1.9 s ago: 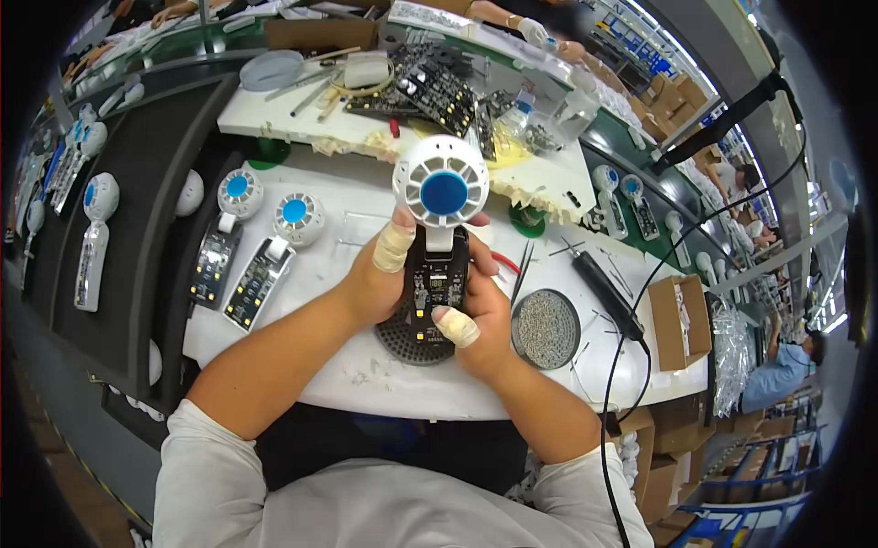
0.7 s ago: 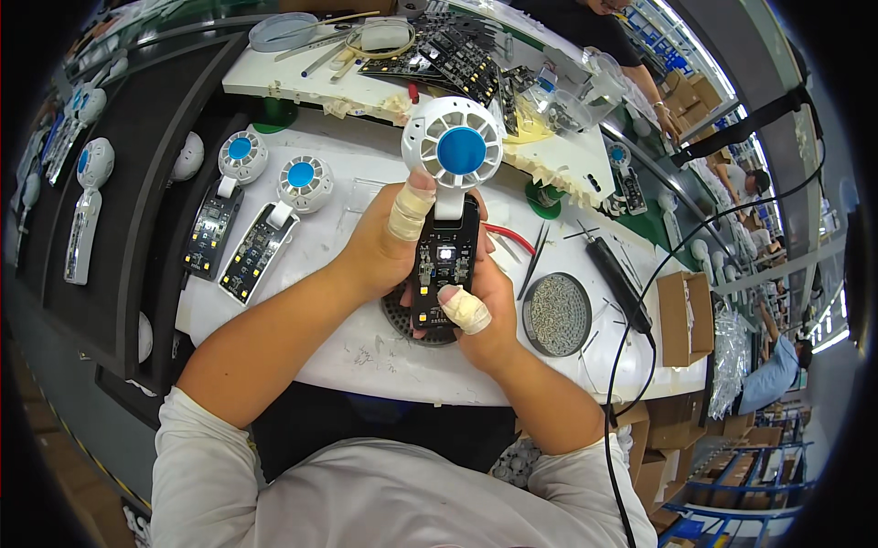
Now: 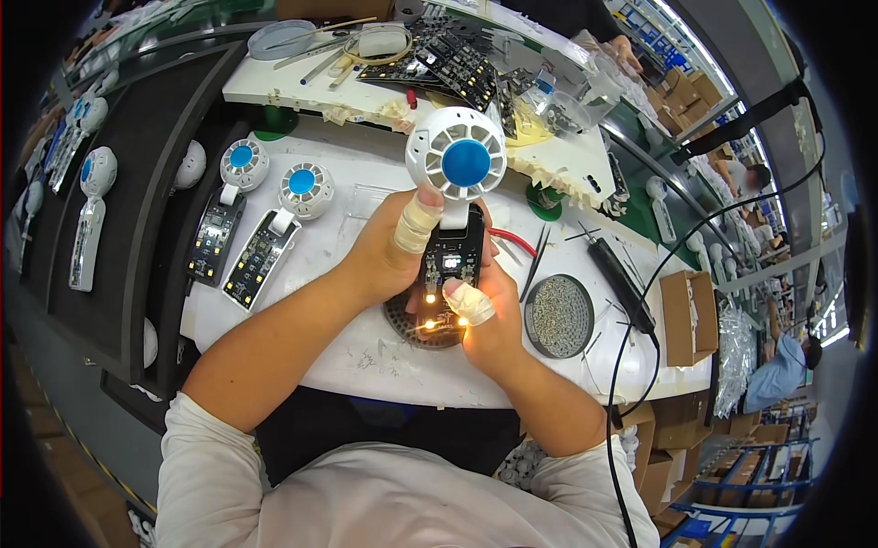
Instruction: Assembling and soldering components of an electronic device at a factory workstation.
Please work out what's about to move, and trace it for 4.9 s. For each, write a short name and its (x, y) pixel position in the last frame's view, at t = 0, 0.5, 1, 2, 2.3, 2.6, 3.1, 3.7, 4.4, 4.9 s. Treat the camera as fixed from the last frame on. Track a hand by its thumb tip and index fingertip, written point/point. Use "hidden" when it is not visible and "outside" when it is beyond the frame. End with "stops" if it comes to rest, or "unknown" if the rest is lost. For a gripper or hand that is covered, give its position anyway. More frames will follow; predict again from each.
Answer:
white handheld fan with exposed circuit board: (453, 223) (579, 234) (489, 378) hidden (800, 411) (600, 475) (767, 396) (483, 253) stops
left hand: (423, 183)/(477, 221) (445, 208)/(463, 150) (422, 168)/(434, 160) (469, 177)/(456, 171) (497, 197)/(481, 192) (467, 203)/(456, 194) (497, 228)/(501, 210) (473, 286)/(480, 172) (463, 300)/(465, 175) unknown
right hand: (449, 277)/(434, 249) (536, 242)/(523, 218) (540, 317)/(536, 290) (732, 504)/(743, 460) (752, 416)/(750, 372) (555, 410)/(511, 279) (753, 411)/(749, 341) (480, 237)/(460, 222) (476, 246)/(455, 226) (476, 247)/(456, 225)

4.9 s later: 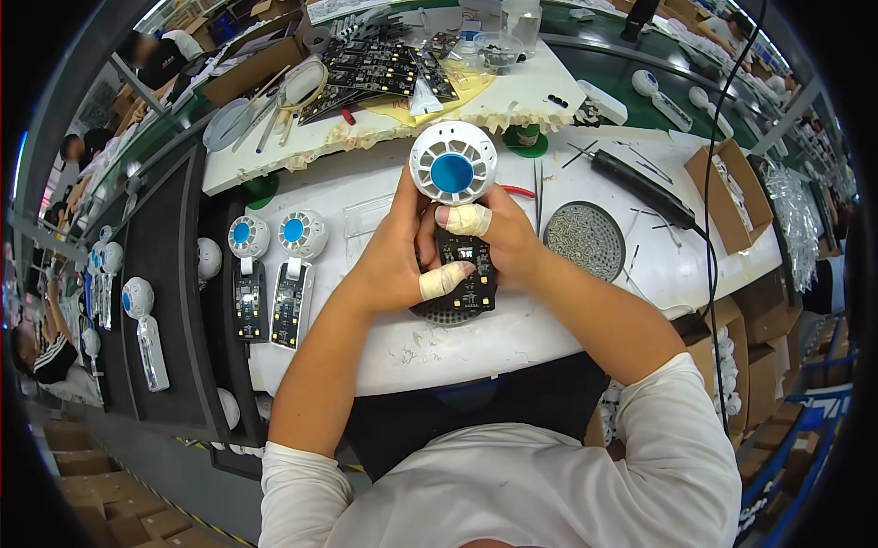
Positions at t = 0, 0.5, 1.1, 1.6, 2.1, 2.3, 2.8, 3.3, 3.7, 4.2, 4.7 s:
white handheld fan with exposed circuit board: (460, 219) (461, 223) (462, 224) (458, 228) (474, 194) (442, 193) (393, 168) (437, 208) (333, 178) (375, 176) (416, 203)
black electric screwdriver: (642, 188) (642, 188) (642, 188) (642, 188) (642, 188) (642, 188) (638, 179) (457, 226) (327, 268) (543, 160) (541, 206)
right hand: (442, 213)/(424, 202) (448, 195)/(428, 197) (450, 192)/(424, 200) (446, 218)/(424, 204) (452, 193)/(440, 173) (440, 182)/(440, 152) (659, 205)/(661, 180) (514, 224)/(492, 174) (479, 241)/(484, 211) (587, 98)/(564, 84) (600, 168)/(500, 134)

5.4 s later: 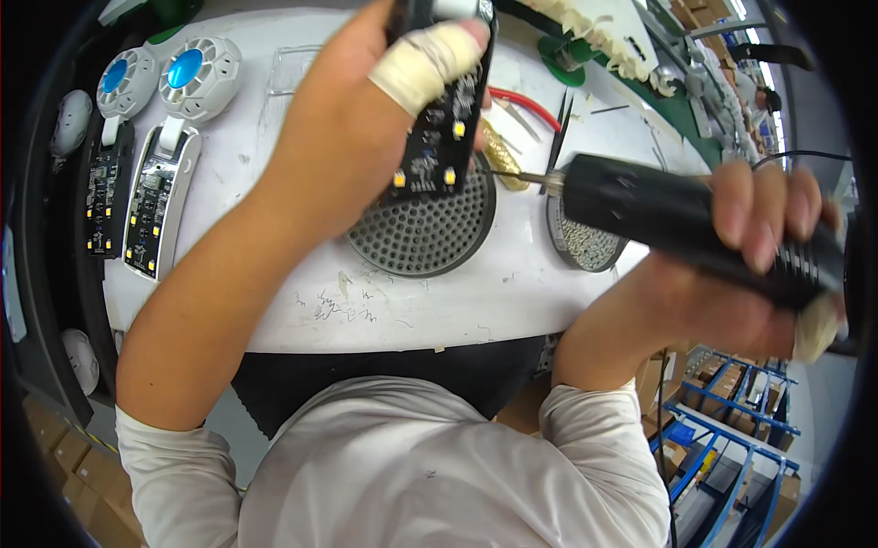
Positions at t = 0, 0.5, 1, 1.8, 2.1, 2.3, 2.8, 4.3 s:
white handheld fan with exposed circuit board: (446, 48) (503, 108) (505, 113) (507, 117) (508, 117) (508, 116) (509, 127) (505, 118)
black electric screwdriver: (693, 226) (724, 262) (727, 249) (730, 250) (731, 251) (731, 252) (731, 256) (729, 275)
left hand: (462, 22)/(469, 46) (500, 89)/(507, 110) (505, 90)/(514, 111) (507, 111)/(523, 106) (505, 110)/(520, 109) (504, 108)/(521, 111) (498, 127)/(526, 133) (541, 139)/(524, 127)
right hand: (821, 364)/(834, 235) (814, 409)/(829, 296) (821, 393)/(829, 288) (822, 393)/(831, 288) (822, 395)/(831, 287) (823, 394)/(831, 290) (813, 406)/(828, 296) (813, 423)/(829, 323)

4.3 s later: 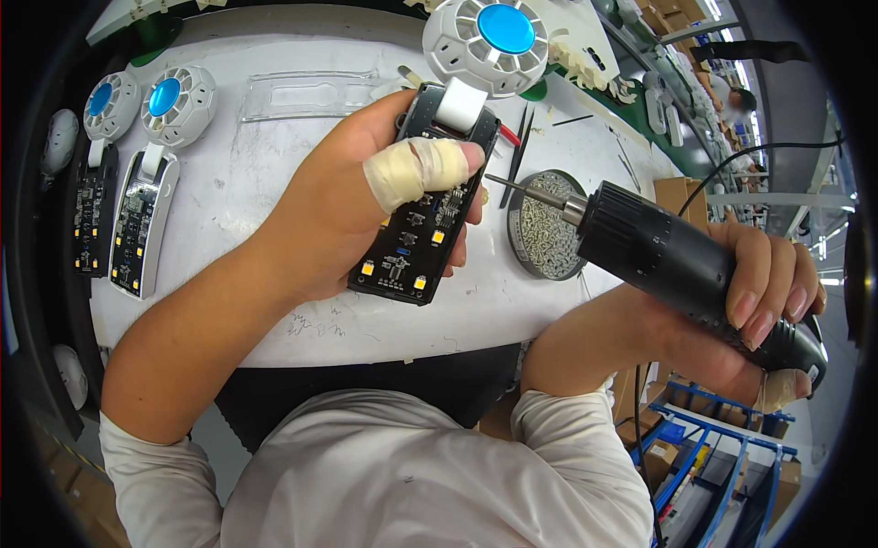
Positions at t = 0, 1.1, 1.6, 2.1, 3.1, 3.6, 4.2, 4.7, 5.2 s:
white handheld fan with exposed circuit board: (453, 137) (427, 114) (422, 100) (426, 101) (419, 99) (442, 133) (447, 141) (441, 136) (440, 133)
black electric screwdriver: (693, 271) (661, 289) (658, 244) (650, 219) (653, 228) (680, 217) (674, 212) (675, 220) (672, 221)
left hand: (482, 155)/(474, 144) (432, 100)/(451, 123) (439, 92)/(452, 89) (443, 97)/(452, 91) (437, 93)/(447, 88) (449, 128)/(467, 135) (456, 135)/(468, 146) (449, 132)/(459, 139) (445, 129)/(460, 138)
right hand: (793, 408)/(801, 307) (792, 405)/(800, 291) (804, 253)/(764, 174) (788, 210)/(745, 145) (800, 245)/(758, 166) (807, 265)/(776, 188) (806, 261)/(774, 169) (806, 280)/(783, 180) (803, 292)/(783, 184)

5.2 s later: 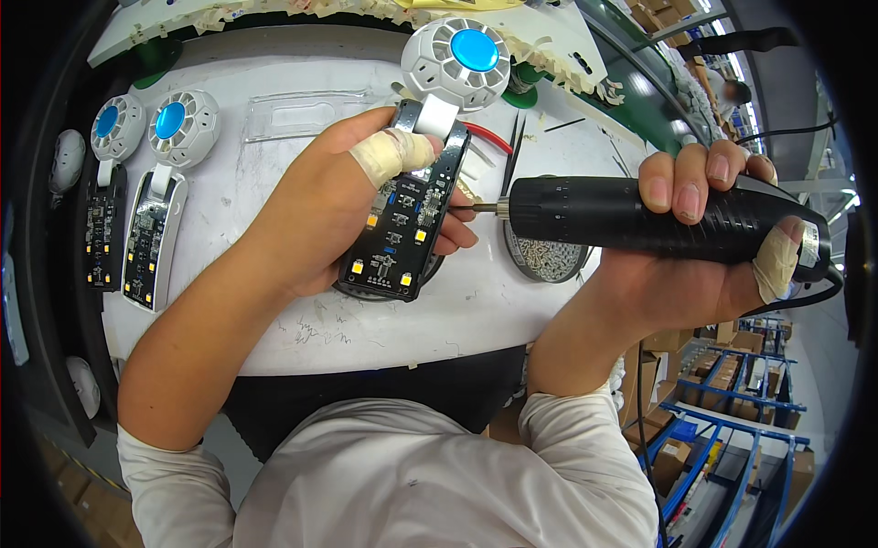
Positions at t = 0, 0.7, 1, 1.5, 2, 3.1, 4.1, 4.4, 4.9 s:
white handheld fan with exposed circuit board: (429, 148) (394, 103) (385, 104) (384, 105) (382, 107) (354, 85) (418, 132) (422, 135) (426, 139)
black electric screwdriver: (656, 218) (667, 283) (636, 287) (627, 280) (607, 290) (592, 173) (662, 217) (650, 217) (645, 214)
left hand: (433, 145)/(449, 152) (403, 98)/(413, 106) (397, 98)/(405, 111) (395, 97)/(405, 104) (388, 102)/(399, 107) (366, 72)/(373, 74) (423, 174)/(428, 116) (423, 180)/(435, 121) (429, 180)/(438, 125)
right hand: (793, 278)/(765, 171) (798, 374)/(796, 260) (778, 403)/(780, 254) (771, 397)/(774, 234) (747, 427)/(758, 250) (710, 185)/(654, 96) (793, 329)/(780, 220) (790, 329)/(779, 218) (788, 322)/(775, 211)

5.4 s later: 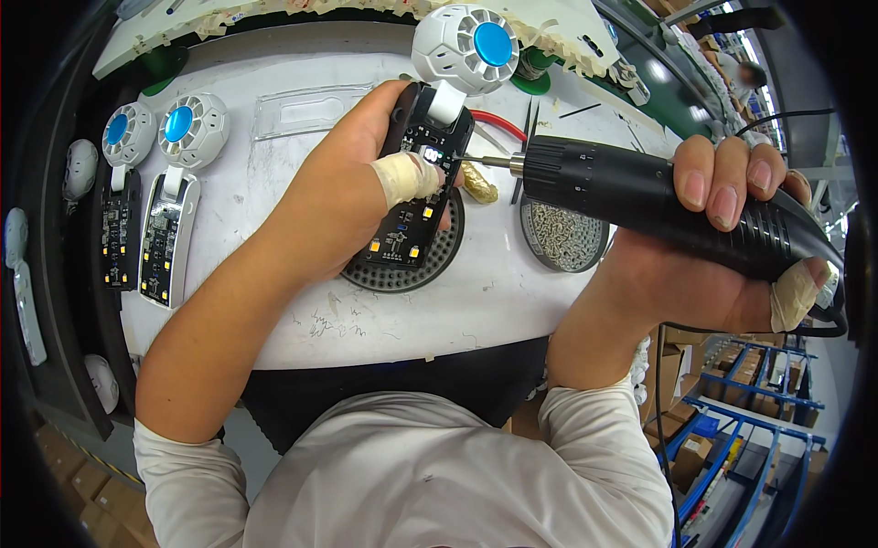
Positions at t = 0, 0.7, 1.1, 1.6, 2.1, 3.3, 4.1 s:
white handheld fan with exposed circuit board: (436, 130) (439, 128) (430, 127) (404, 91) (394, 83) (464, 175) (461, 177)
black electric screwdriver: (669, 199) (677, 202) (665, 225) (667, 242) (608, 174) (693, 248) (678, 242)
left hand: (441, 173)/(449, 114) (440, 181)/(456, 120) (436, 170)/(443, 111) (410, 141)/(407, 80) (399, 122)/(388, 60) (439, 91)/(482, 162) (449, 110)/(492, 144)
right hand: (816, 320)/(796, 196) (819, 311)/(797, 198) (803, 375)/(807, 226) (784, 410)/(820, 259) (717, 191)/(669, 82) (809, 375)/(824, 250) (812, 368)/(805, 240)

